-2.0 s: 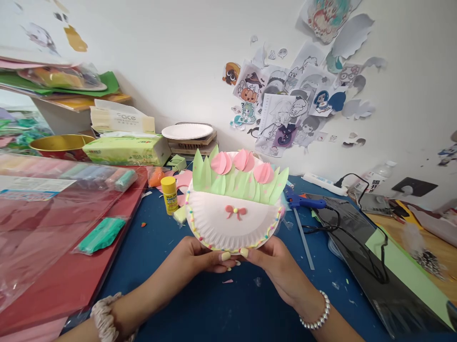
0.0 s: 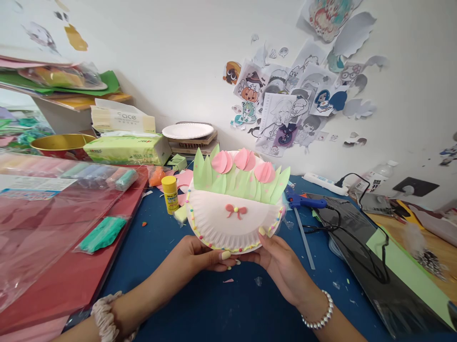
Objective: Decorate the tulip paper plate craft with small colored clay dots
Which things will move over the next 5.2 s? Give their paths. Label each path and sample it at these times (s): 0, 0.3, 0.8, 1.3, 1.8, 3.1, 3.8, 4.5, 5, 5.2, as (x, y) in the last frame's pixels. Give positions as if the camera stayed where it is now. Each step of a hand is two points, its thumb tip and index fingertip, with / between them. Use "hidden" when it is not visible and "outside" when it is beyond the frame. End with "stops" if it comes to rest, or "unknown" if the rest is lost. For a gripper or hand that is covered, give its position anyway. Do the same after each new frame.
paper plate tulip craft: (234, 201) (234, 201) (234, 202) (236, 203) (236, 211) (233, 212) (233, 213) (233, 214) (230, 220) (230, 219)
left hand: (235, 253)/(238, 253) (235, 253)/(238, 253) (235, 254)/(237, 254) (235, 256)/(238, 255) (237, 257)/(240, 245) (231, 237)/(230, 229) (217, 221)/(221, 220) (217, 222)/(221, 219) (207, 217)/(214, 213) (207, 217)/(215, 215)
right hand: (258, 228)/(240, 231) (263, 226)/(240, 225) (269, 220)/(244, 215) (271, 218)/(254, 209) (256, 230)/(247, 223) (250, 236)/(241, 226) (249, 235)/(243, 229) (251, 234)/(246, 228) (262, 223)/(247, 222) (273, 215)/(253, 214)

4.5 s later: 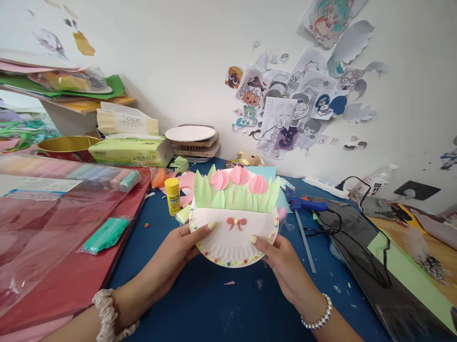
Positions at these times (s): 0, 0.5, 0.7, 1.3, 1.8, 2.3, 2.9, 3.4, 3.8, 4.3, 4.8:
paper plate tulip craft: (235, 216) (232, 222) (232, 221) (232, 222) (232, 230) (234, 244) (234, 248) (234, 247) (232, 218) stops
left hand: (219, 224)/(223, 221) (209, 219)/(215, 215) (209, 219)/(216, 217) (207, 221)/(215, 215) (205, 220)/(214, 219) (207, 220)/(216, 222) (208, 222)/(216, 225) (209, 223)/(217, 224) (207, 218)/(213, 210) (193, 203)/(205, 192) (188, 201)/(207, 193)
right hand: (252, 237)/(248, 230) (263, 225)/(249, 225) (275, 217)/(254, 216) (275, 218)/(264, 215) (250, 269)/(243, 226) (248, 253)/(244, 229) (254, 231)/(248, 213) (257, 241)/(250, 225) (284, 216)/(267, 218) (279, 219)/(272, 218) (279, 218)/(273, 221)

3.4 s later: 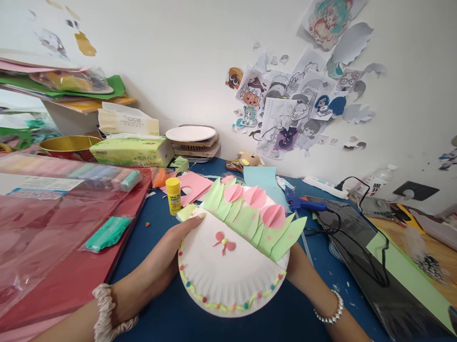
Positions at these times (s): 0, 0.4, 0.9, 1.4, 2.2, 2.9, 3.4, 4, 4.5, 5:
paper plate tulip craft: (234, 246) (232, 217) stops
left hand: (209, 222)/(217, 223) (207, 217)/(214, 209) (194, 202)/(206, 192) (188, 201)/(208, 192) (194, 207)/(202, 193) stops
right hand: (256, 240)/(250, 224) (284, 216)/(267, 218) (278, 218)/(272, 217) stops

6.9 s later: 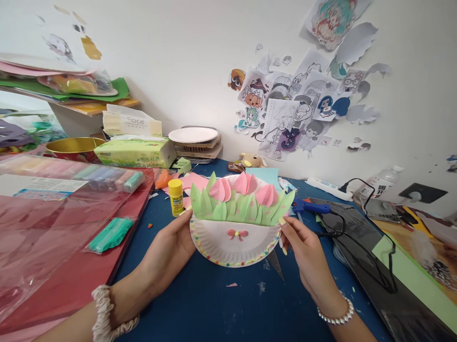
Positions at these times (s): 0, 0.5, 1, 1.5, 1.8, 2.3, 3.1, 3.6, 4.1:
paper plate tulip craft: (236, 220) (236, 221) (236, 221) (236, 221) (236, 221) (236, 221) (228, 261) (218, 269) (215, 284)
left hand: (196, 207)/(207, 195) (197, 207)/(206, 194) (197, 207)/(206, 194) (197, 208)/(206, 195) (197, 208)/(206, 195) (197, 207)/(207, 195) (203, 224)/(210, 225) (190, 235)/(196, 234) (188, 243)/(183, 224)

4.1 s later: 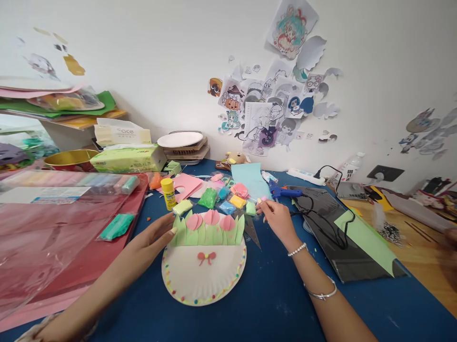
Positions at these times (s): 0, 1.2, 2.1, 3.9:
paper plate tulip craft: (205, 256) (205, 256) (216, 265) (218, 271)
left hand: (180, 226)/(177, 216) (228, 202)/(230, 196) (220, 243)/(222, 256) (237, 248)/(237, 242)
right hand: (260, 200)/(256, 210) (266, 203)/(261, 199) (246, 236)/(262, 248) (246, 251)/(245, 254)

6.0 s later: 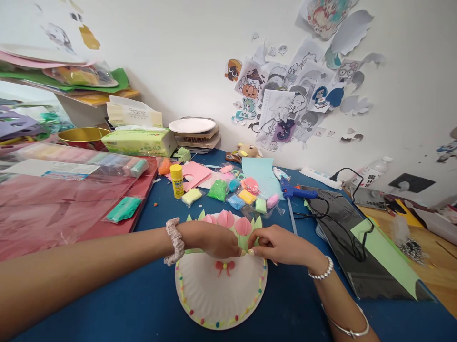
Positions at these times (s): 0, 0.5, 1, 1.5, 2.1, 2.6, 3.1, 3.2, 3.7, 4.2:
paper plate tulip craft: (222, 268) (222, 267) (222, 268) (221, 268) (218, 256) (218, 249) (219, 247) (220, 248) (221, 248) (218, 254)
right hand: (253, 252)/(251, 254) (254, 251)/(251, 254) (253, 251)/(252, 254) (254, 248)/(251, 252) (259, 219)/(254, 224) (257, 218)/(253, 224) (257, 217)/(253, 223) (257, 216)/(253, 223) (261, 211)/(257, 216) (265, 208)/(260, 213)

